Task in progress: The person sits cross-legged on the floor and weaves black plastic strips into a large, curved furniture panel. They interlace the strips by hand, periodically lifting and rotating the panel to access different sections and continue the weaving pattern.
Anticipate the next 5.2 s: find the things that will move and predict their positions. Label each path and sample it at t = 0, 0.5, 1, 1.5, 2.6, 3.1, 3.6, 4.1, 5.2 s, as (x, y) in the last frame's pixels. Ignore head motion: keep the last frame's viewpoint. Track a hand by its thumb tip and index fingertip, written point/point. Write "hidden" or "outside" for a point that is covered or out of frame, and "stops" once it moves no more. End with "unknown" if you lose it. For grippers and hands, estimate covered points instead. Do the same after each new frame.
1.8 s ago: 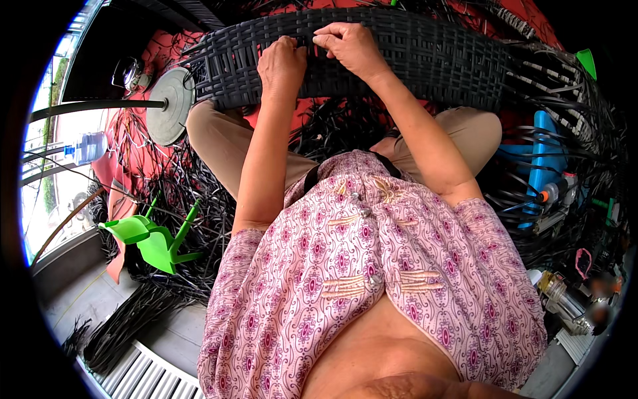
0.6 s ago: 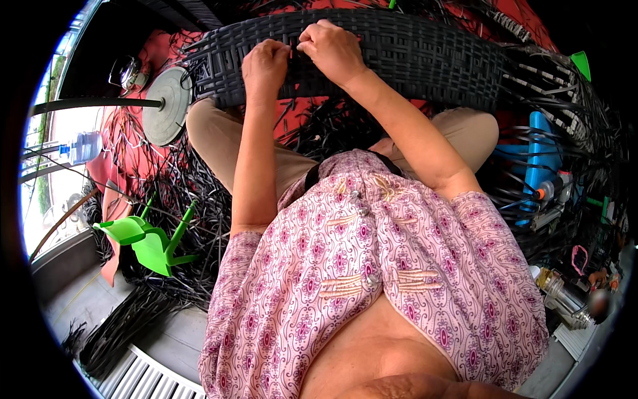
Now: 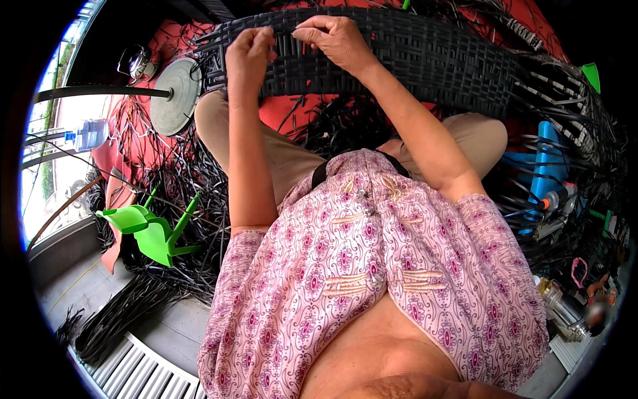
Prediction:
curved black woven furniture panel: (357, 53) (358, 54) (354, 54) (350, 52) (352, 53) (350, 52) (342, 51) stops
black plastic weaving strip: (281, 35) (291, 42) (290, 45) (276, 48) (267, 49) (265, 51) (231, 59) (237, 50) (240, 54)
left hand: (272, 33)/(274, 37) (286, 45)/(278, 43) (283, 46)/(282, 43) (269, 50)/(269, 53) (260, 51)/(257, 49) (259, 53)/(257, 48) (220, 62)/(221, 61) (234, 55)/(226, 55) (236, 56)/(235, 55)
right hand: (294, 35)/(295, 34) (298, 42)/(302, 42) (296, 46)/(301, 45) (285, 43)/(288, 33) (272, 48)/(276, 47) (272, 51)/(274, 49) (245, 48)/(246, 35) (239, 47)/(243, 45) (246, 54)/(245, 52)

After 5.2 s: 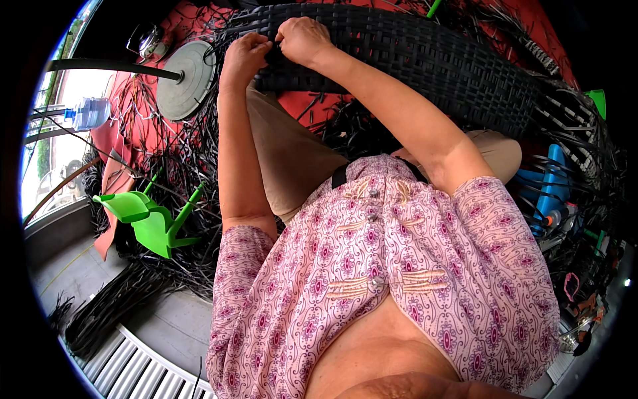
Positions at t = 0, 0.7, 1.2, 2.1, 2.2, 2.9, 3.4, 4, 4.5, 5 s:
curved black woven furniture panel: (379, 55) (373, 54) (388, 60) (385, 56) (384, 57) (416, 62) (393, 61) (418, 61) stops
black plastic weaving strip: (274, 41) (255, 47) (245, 53) (247, 53) (248, 53) hidden hidden hidden hidden hidden
left hand: (270, 43)/(267, 42) (246, 44)/(246, 44) (237, 48)/(236, 47) (242, 49)/(238, 46) (243, 49)/(238, 46) (240, 41)/(244, 44) (250, 35)/(248, 52) (238, 33)/(238, 42) stops
right hand: (282, 42)/(279, 40) (275, 49)/(278, 36) (335, 72)/(338, 46) (327, 63)/(337, 40) (327, 63)/(337, 39) (324, 76)/(331, 49) (330, 78)/(337, 52) (345, 77)/(361, 51) (384, 77)/(400, 55) (427, 80)/(444, 64)

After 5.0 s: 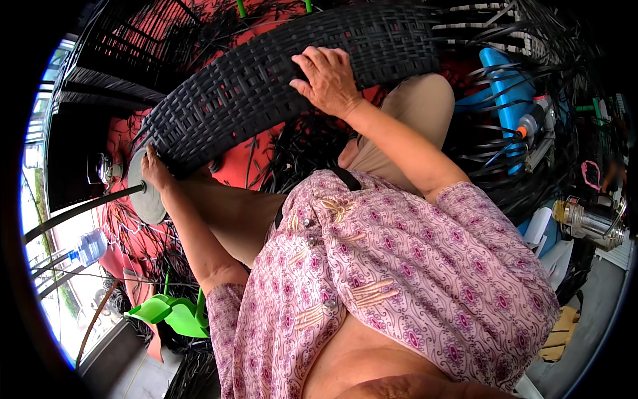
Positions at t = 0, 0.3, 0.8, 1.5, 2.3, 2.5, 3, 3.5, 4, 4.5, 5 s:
curved black woven furniture panel: (284, 72) (289, 67) (290, 64) (296, 64) (302, 64) (300, 64) (308, 58) (307, 59) (303, 60) (284, 80) (248, 83)
left hand: (146, 148)/(153, 152) (148, 150)/(149, 151) (144, 152)/(146, 154) (139, 159)/(137, 151) (141, 163)/(137, 156) (142, 163)/(138, 157) (143, 160)/(139, 156) (144, 163)/(138, 153) (148, 161)/(141, 148) (156, 148)/(159, 145) (156, 134)/(163, 144)
right hand: (292, 86)/(296, 61) (312, 80)/(317, 54) (355, 58)/(365, 43) (381, 50)/(399, 33) (429, 34)/(424, 41) (424, 27)/(413, 34) (445, 27)/(448, 27) (461, 20)/(456, 25) (435, 43)/(430, 38) (417, 36)/(430, 22) (237, 154)/(216, 149)

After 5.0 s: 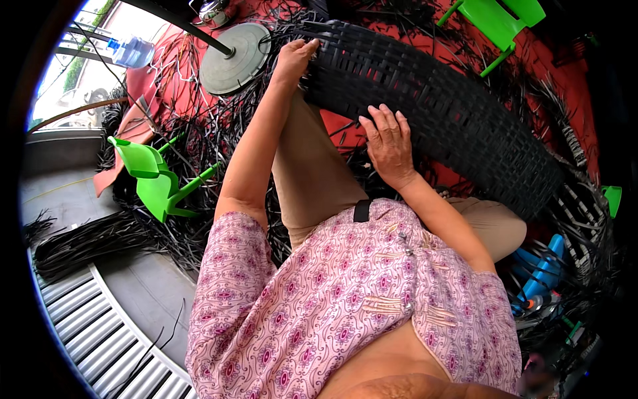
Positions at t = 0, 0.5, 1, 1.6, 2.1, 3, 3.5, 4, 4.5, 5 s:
curved black woven furniture panel: (439, 105) (448, 89) (488, 99) (511, 111) (509, 104) (486, 89) (481, 121) (482, 139) (486, 139) (488, 148)
left hand: (319, 40)/(314, 54) (350, 44)/(352, 53) (403, 65)/(411, 74) (367, 70)/(368, 79) (365, 96)/(361, 103) (336, 16)/(345, 18) (400, 124)/(400, 104) (403, 141)/(402, 119) (394, 139)/(394, 118) (386, 151)/(387, 130)
right hand: (374, 137)/(367, 118) (402, 120)/(400, 96) (471, 112)/(486, 94) (590, 127)/(596, 115) (592, 129)/(595, 126) (451, 104)/(454, 81) (438, 149)/(447, 124) (434, 152)/(456, 133) (444, 143)/(466, 127) (484, 154)/(499, 150)

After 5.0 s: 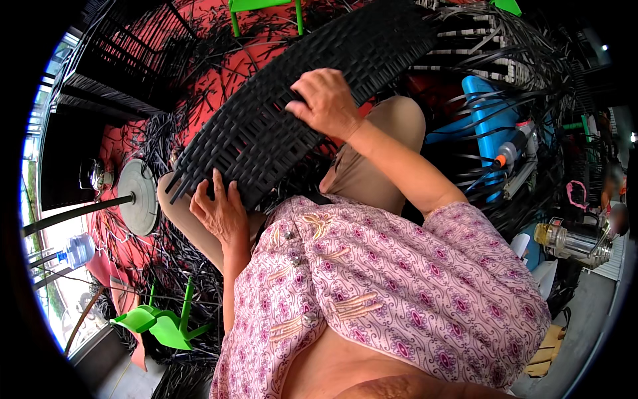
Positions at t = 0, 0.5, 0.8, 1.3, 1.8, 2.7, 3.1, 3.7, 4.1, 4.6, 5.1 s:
curved black woven furniture panel: (294, 100) (300, 107) (304, 106) (307, 102) (307, 100) (250, 87) (232, 135) (230, 135) (225, 139) (211, 143) (205, 144)
left hand: (231, 185)/(216, 172) (235, 191)/(220, 178) (235, 194)/(220, 181) (235, 197)/(220, 184) (235, 198)/(218, 185) (126, 112)/(108, 114) (293, 133)/(295, 121) (306, 146)/(302, 128) (314, 150)/(306, 128) (315, 158)/(305, 142) (229, 155)/(209, 144)
right hand: (292, 109)/(298, 91) (327, 87)/(336, 68) (337, 89)/(346, 72) (371, 54)/(378, 46) (412, 31)/(426, 25) (344, 98)/(375, 77) (339, 144)/(345, 133) (344, 126)/(355, 123) (355, 117)/(357, 114) (243, 115)/(231, 81) (239, 117)/(230, 90)

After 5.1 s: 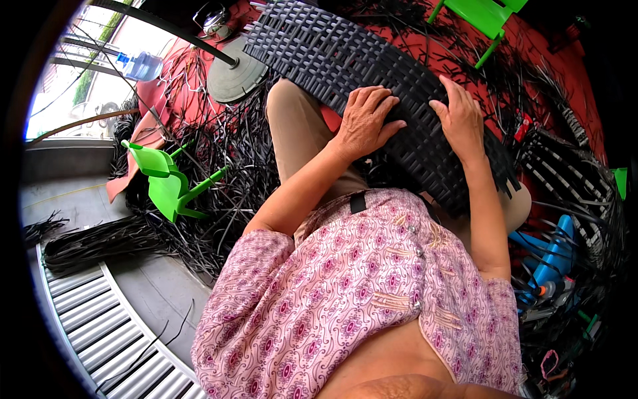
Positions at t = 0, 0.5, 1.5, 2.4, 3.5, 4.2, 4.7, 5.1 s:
curved black woven furniture panel: (389, 92) (377, 86) (387, 93) (413, 104) (423, 106) (407, 99) (400, 93) (398, 95)
left hand: (401, 120)/(395, 96) (377, 81)/(360, 55) (347, 86)/(336, 55) (424, 143)/(430, 114) (458, 160)/(471, 139) (459, 163)/(470, 142) (459, 163)/(468, 144) (455, 165)/(458, 152)
right hand: (433, 102)/(444, 77) (428, 111)/(445, 80) (431, 105)/(447, 77) (483, 161)/(509, 133) (484, 160)/(504, 130) (485, 158)/(505, 131) (470, 116)/(497, 88) (430, 100)/(446, 65)

